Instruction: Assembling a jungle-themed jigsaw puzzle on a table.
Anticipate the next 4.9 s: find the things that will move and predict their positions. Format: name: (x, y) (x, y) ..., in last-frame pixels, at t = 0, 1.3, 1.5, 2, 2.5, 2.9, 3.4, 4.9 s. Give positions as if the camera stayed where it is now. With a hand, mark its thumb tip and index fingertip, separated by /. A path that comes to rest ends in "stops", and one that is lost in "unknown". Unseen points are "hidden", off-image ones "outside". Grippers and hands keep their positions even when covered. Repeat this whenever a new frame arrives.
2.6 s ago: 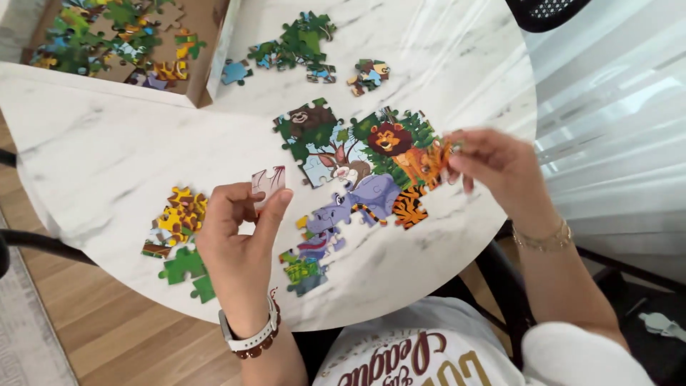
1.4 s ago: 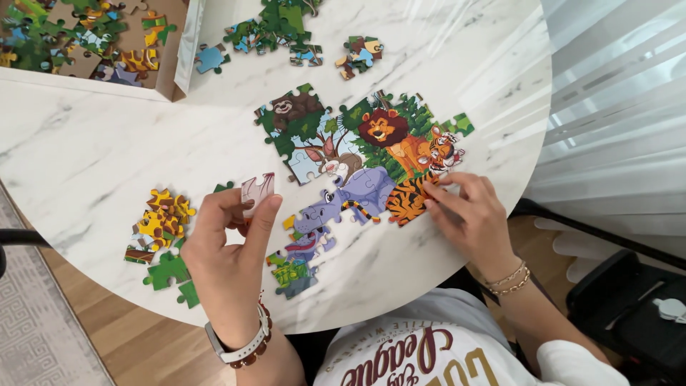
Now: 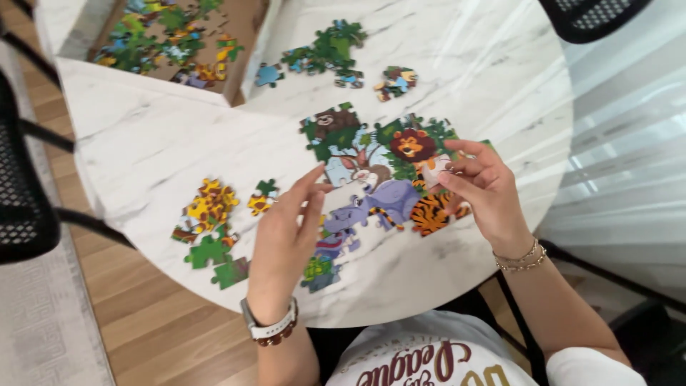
pale pink-white puzzle piece: (436, 169) (484, 174) (486, 183) (479, 186) hidden hidden hidden hidden
left hand: (322, 194)/(322, 164) (321, 190)/(315, 166) (333, 197)/(327, 170) (452, 269)/(446, 231) (464, 265)/(456, 223) (461, 264)/(452, 221) (345, 205)/(311, 161) (310, 196)/(284, 161)
right hand: (445, 176)/(448, 145) (494, 177)/(499, 158) (496, 183)/(494, 166) (469, 195)/(477, 172) (467, 200)/(469, 185) (469, 200)/(473, 182) (360, 175)/(344, 127) outside

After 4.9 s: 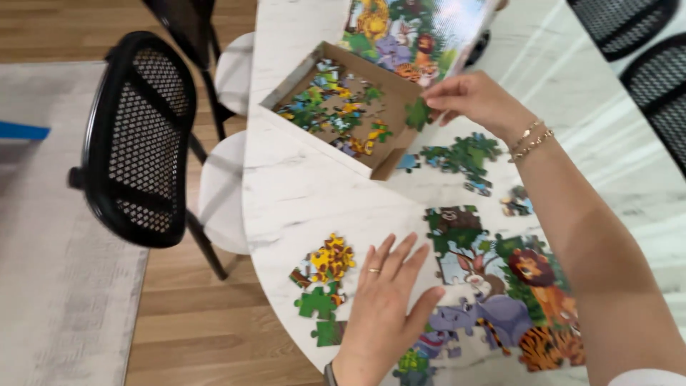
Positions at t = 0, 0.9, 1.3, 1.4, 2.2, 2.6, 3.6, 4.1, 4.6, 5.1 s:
green foliage puzzle piece: (418, 113) (466, 180) stops
purple puzzle piece with tiger tail: hidden hidden hidden hidden (523, 232) (537, 350) (492, 366) (513, 375) (517, 371) (523, 369)
left hand: (441, 291)/(426, 248) (449, 299)/(434, 255) (450, 301)/(435, 256) (451, 302)/(436, 256) (436, 298)/(426, 260) (432, 313)/(419, 274) (462, 375)/(466, 351) outside/(500, 358) outside/(501, 355) outside/(510, 361)
right hand: (431, 101)/(423, 98) (394, 99)/(393, 94) (340, 138)/(335, 125) (339, 137)/(336, 123) (537, 237)/(523, 229) (527, 354)/(522, 319) (503, 382)/(493, 349) outside/(513, 356) outside/(523, 363) (530, 385)/(535, 362)

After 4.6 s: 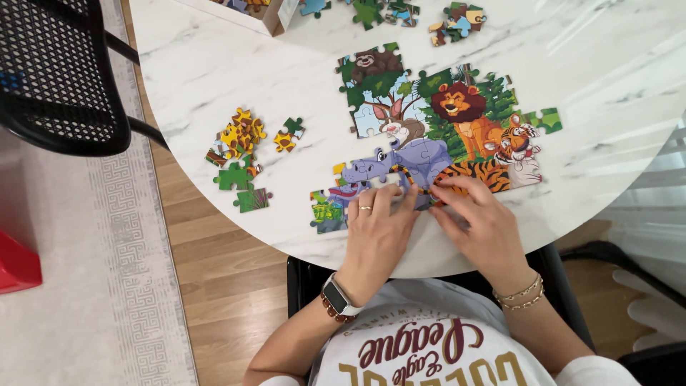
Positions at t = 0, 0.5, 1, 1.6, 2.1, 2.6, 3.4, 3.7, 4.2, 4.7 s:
yellow giraffe-spotted puzzle piece: hidden hidden hidden (267, 4) (278, 8) (278, 12) (289, 137) stops
purple hippo-foot puzzle piece: hidden hidden hidden (217, 2) (217, 2) (217, 2) (217, 2) (217, 2) (275, 10) outside
left hand: (415, 217)/(414, 187) (423, 221)/(413, 188) (252, 108)/(242, 79) (254, 101)/(258, 101) (249, 101)/(252, 95) (226, 100)/(235, 100) (174, 119)/(202, 123) (168, 131)/(199, 143) (184, 139)/(210, 170) (177, 142)/(206, 173)
right hand: (434, 213)/(435, 189) (438, 206)/(439, 184) (423, 132)/(421, 83) outside (293, 25)/(297, 3) (295, 23)/outside (307, 113)/(306, 110) outside (276, 16)/(287, 7) outside

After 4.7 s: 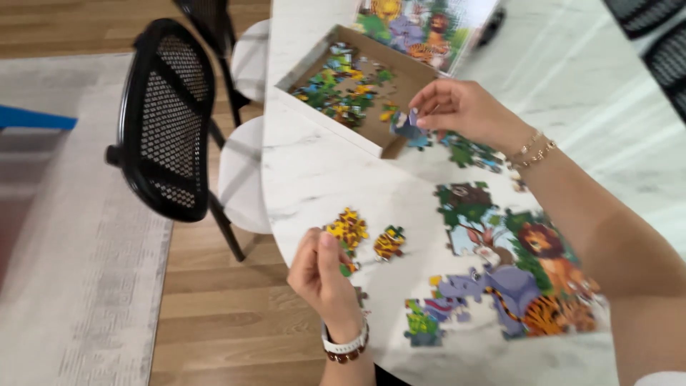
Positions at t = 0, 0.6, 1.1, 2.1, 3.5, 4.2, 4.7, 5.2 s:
purple hippo-foot puzzle piece: (407, 124) (493, 309) (482, 306) (459, 323) (461, 328) (480, 328) stops
left hand: (325, 234)/(336, 267) (484, 297)/(472, 307) (458, 334)/(460, 311) (450, 350)/(447, 322) (444, 340)/(444, 318) (437, 266)/(442, 247) (400, 245)/(402, 231) (400, 241)/(403, 229)
right hand: (421, 123)/(415, 110) (505, 320)/(494, 299) (493, 317)/(485, 299) (463, 327)/(464, 311) (469, 350)/(468, 328) (562, 276)/(562, 245) (445, 97)/(441, 77) (390, 90)/(403, 65)

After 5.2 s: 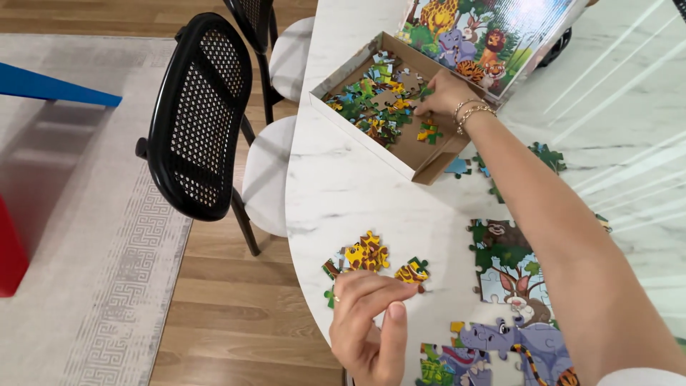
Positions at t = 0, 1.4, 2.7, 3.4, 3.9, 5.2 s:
green and sky-blue puzzle piece: hidden (468, 255) (424, 215) (419, 218) stops
yellow and green puzzle piece: (430, 132) (430, 132) (430, 132) (434, 133) (433, 125) (401, 249)
left hand: (399, 301)/(404, 288) (439, 318)/(449, 268) (364, 289)/(368, 281) (355, 291)/(359, 287) (354, 288)/(359, 282) (335, 295)/(341, 292)
right hand: (416, 113)/(432, 88) (475, 266)/(468, 241) (438, 209)/(430, 206) (434, 126)/(440, 110) (438, 141)/(440, 111) (393, 140)/(396, 120)

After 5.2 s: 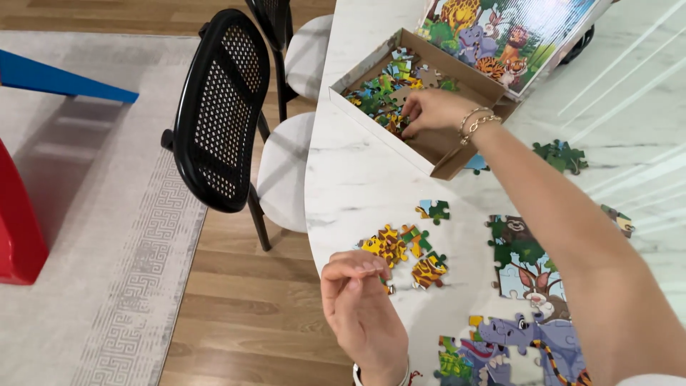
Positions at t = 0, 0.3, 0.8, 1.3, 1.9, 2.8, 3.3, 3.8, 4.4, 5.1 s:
dark brown tree-trunk puzzle piece: hidden (411, 122) (493, 143) (606, 250) (575, 274) (560, 263) (561, 269) (557, 262) (555, 260) (547, 258)
left hand: (353, 280)/(358, 277) (350, 277)/(356, 274) (350, 290)/(357, 283) (379, 282)/(386, 280) (563, 280)/(565, 271) (548, 273)/(554, 266) (554, 278)/(555, 275) (541, 259)/(538, 256) (534, 255)/(534, 252) (530, 255)/(529, 247)
right hand: (405, 136)/(408, 116) (414, 122)/(417, 119) (523, 134)/(519, 131) (642, 273)/(627, 249) (600, 297)/(579, 282) (583, 269)/(570, 262) (579, 281)/(571, 260) (580, 274)/(572, 256) (595, 272)/(573, 256) (602, 268)/(584, 266)

